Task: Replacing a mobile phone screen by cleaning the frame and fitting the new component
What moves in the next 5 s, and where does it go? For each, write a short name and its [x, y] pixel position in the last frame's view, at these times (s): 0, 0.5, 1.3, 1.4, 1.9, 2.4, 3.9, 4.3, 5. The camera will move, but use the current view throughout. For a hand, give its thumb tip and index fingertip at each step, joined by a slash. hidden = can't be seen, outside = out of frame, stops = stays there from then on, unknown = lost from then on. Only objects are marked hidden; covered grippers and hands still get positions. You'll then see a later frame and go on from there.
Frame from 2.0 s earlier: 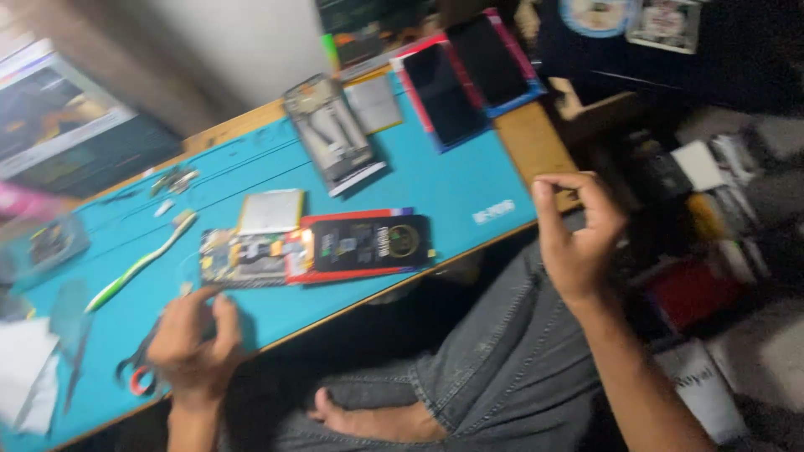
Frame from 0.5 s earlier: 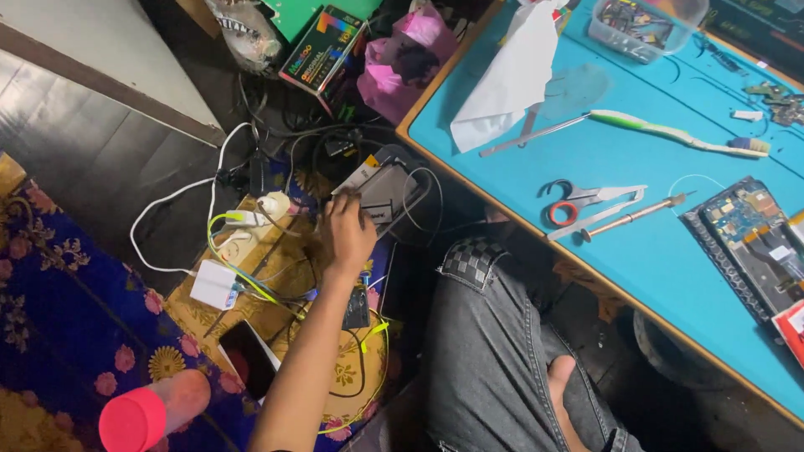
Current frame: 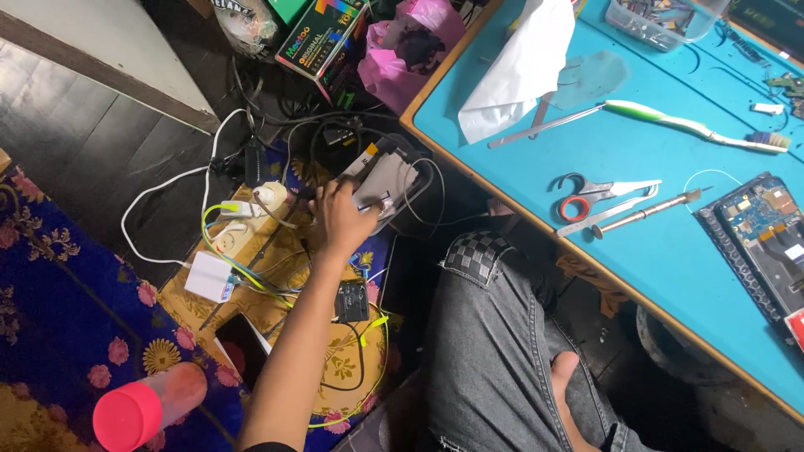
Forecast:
silver phone frame: [386, 186] [349, 175] [548, 373] [525, 330] [584, 373] outside [748, 417] [743, 410] [711, 413]
translucent white plastic sleeve: [386, 183] [349, 171] [588, 438] [613, 428] hidden hidden hidden hidden hidden
left hand: [376, 209]/[358, 190] [336, 196]/[332, 187] [507, 308]/[513, 311] [470, 285]/[475, 284] [523, 334]/[524, 329] outside/[788, 391] outside/[754, 308] [766, 381]/[736, 312] [752, 365]/[726, 334]

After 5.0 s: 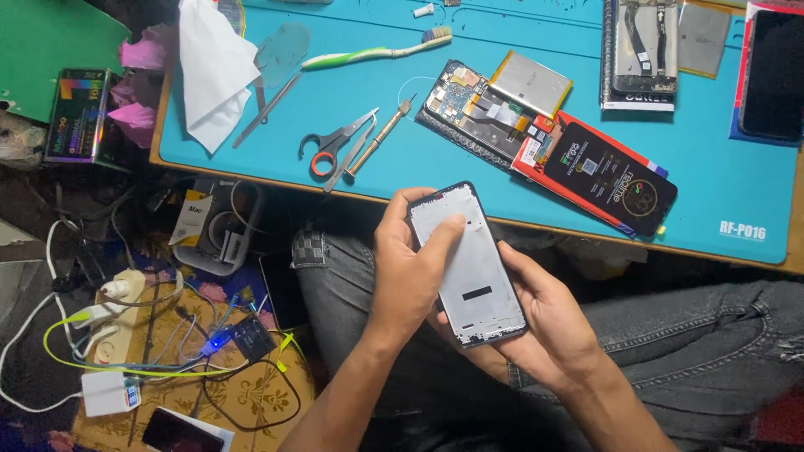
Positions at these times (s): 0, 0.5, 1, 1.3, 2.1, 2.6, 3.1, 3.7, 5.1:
silver phone frame: [467, 265] [470, 267] [469, 262] [488, 249] [500, 229] [520, 222] [524, 234] [501, 251] [499, 255]
curved metal tweezers: [349, 154] [349, 154] [349, 154] [349, 154] [349, 154] [349, 154] [369, 131] [454, 227] [469, 234]
left hand: [456, 214]/[442, 200] [457, 233]/[446, 203] [464, 227]/[447, 203] [416, 192]/[405, 168] [338, 118]/[337, 109] [285, 101]/[292, 102] [357, 139]/[354, 137] [467, 232]/[458, 219] [485, 234]/[479, 228]
right hand: [502, 246]/[458, 248] [505, 247]/[463, 249] [504, 246]/[465, 251] [521, 231]/[457, 229] [537, 203]/[470, 201] [558, 198]/[496, 190] [562, 210]/[493, 202] [576, 209]/[471, 207] [560, 222]/[470, 207]

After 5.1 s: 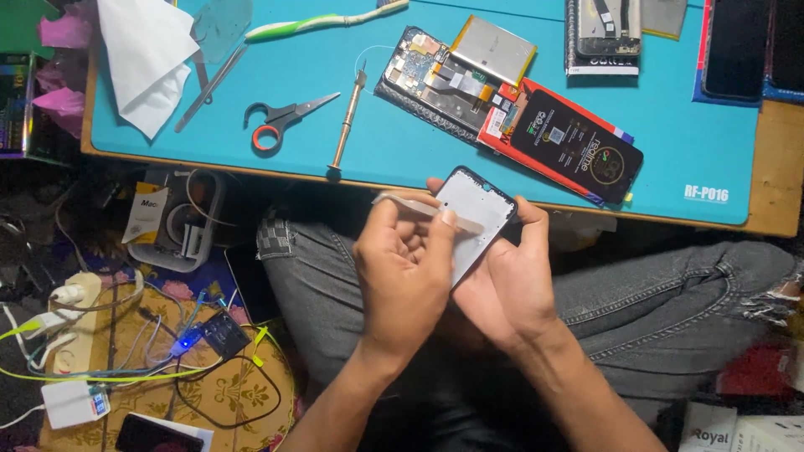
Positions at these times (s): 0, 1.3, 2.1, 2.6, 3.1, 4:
silver phone frame: [465, 231] [472, 244] [500, 244] [495, 254] [490, 256] [484, 254]
curved metal tweezers: [430, 211] [428, 213] [465, 204] [464, 212] [443, 190] [447, 200]
left hand: [445, 210]/[440, 204] [448, 216]/[437, 214] [476, 212]/[464, 205] [470, 216]/[462, 209] [450, 196]/[446, 190] [455, 206]/[450, 198]
right hand: [524, 193]/[433, 184] [529, 184]/[434, 190] [523, 191]/[461, 206] [511, 201]/[456, 214] [505, 200]/[449, 212] [495, 198]/[449, 212]

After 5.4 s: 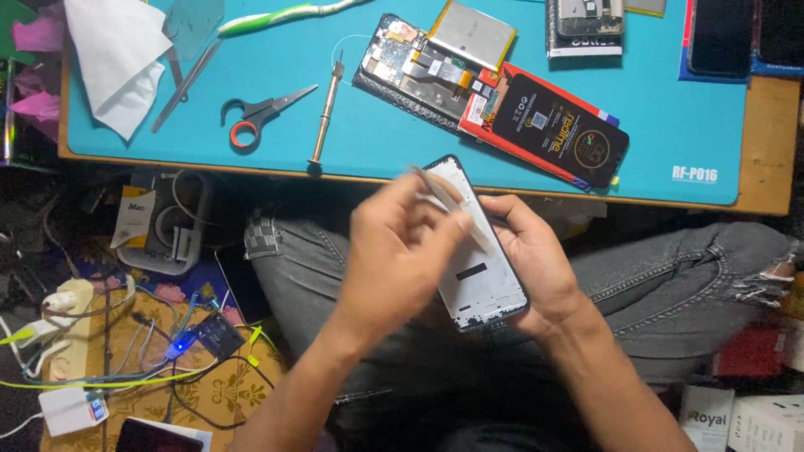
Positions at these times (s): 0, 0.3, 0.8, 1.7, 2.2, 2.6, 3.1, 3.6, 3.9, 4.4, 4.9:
silver phone frame: [470, 245] [463, 236] [477, 169] [488, 149] [457, 167] [441, 176] [441, 199] [450, 192] [440, 208] [455, 202] [477, 199]
curved metal tweezers: [452, 208] [475, 229] [435, 130] [467, 129] [397, 132] [384, 163] [422, 167] [416, 153] [360, 119] [407, 166] [243, 52]
left hand: [469, 215]/[463, 201] [486, 239]/[484, 234] [452, 134]/[441, 128] [483, 139]/[469, 124] [421, 138]/[409, 122] [406, 169]/[397, 165] [443, 178]/[438, 168] [439, 166]/[435, 149] [385, 126]/[379, 110] [427, 175]/[422, 159] [243, 65]/[228, 38]
right hand: [480, 201]/[436, 210] [478, 194]/[428, 202] [504, 127]/[454, 131] [517, 99]/[470, 123] [473, 118]/[437, 137] [462, 141]/[418, 144] [457, 153]/[425, 167] [462, 158]/[432, 164] [442, 170]/[412, 189] [474, 158]/[430, 179] [501, 153]/[438, 155]

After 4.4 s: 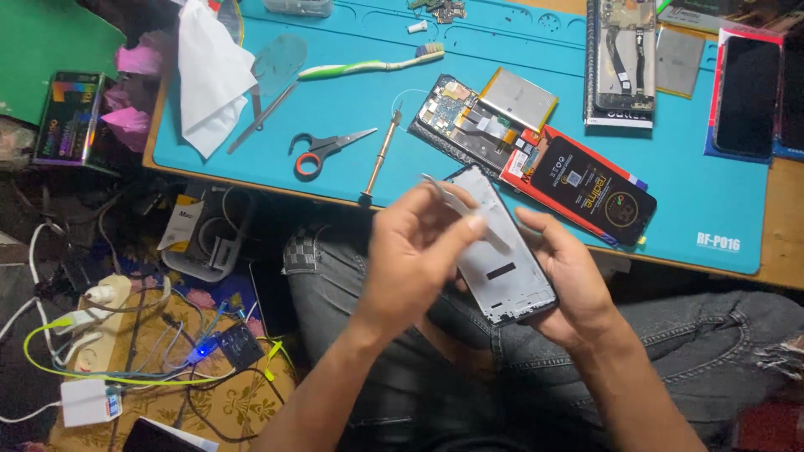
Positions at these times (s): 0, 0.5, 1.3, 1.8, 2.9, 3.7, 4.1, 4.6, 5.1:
silver phone frame: [494, 246] [518, 246] [632, 261] [760, 282] [611, 289] [584, 281] [542, 251] [533, 252] [529, 258]
curved metal tweezers: [467, 213] [325, 100] [320, 105] stops
green and white toothbrush: [372, 65] [372, 65] [612, 293] [682, 316] [573, 264] [350, 92] [339, 102] stops
left hand: [481, 223]/[478, 207] [319, 108]/[311, 85] [590, 316]/[613, 297] [658, 344]/[682, 320] [560, 292]/[575, 266] [311, 106]/[307, 77] [539, 269]/[530, 186] [581, 317]/[559, 210] [589, 325]/[569, 212]
right hand: [517, 209]/[472, 222] [546, 209]/[484, 203] [705, 239]/[622, 207] outside/[755, 225] [682, 278]/[606, 235] [643, 250]/[566, 224] [581, 225]/[530, 213] [573, 223]/[520, 212] [568, 227]/[521, 213]

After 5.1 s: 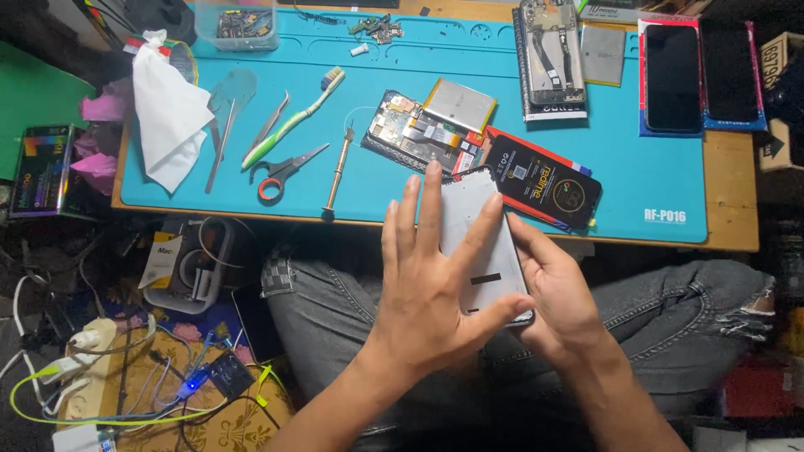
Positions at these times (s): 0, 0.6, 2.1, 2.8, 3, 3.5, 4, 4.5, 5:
silver phone frame: [481, 249] [484, 250] [422, 224] [373, 203] [366, 200] [355, 197] [373, 206] [427, 235] [480, 260]
curved metal tweezers: [268, 126] [268, 126] [345, 181] [317, 175] [317, 176] [302, 161] [323, 168] [395, 199] [465, 220]
left hand: [531, 303]/[499, 199] [525, 305]/[490, 206] [343, 174]/[348, 172] [309, 169]/[317, 169] [310, 170]/[318, 168] [296, 157]/[307, 156] [318, 163]/[326, 162] [395, 193]/[402, 192] [468, 216]/[474, 214]
right hand: [510, 215]/[471, 207] [513, 220]/[470, 213] [478, 181]/[394, 185] [416, 175]/[356, 180] [406, 174]/[349, 179] [402, 163]/[337, 171] [421, 170]/[352, 175] [475, 198]/[404, 200] [538, 215]/[460, 222]

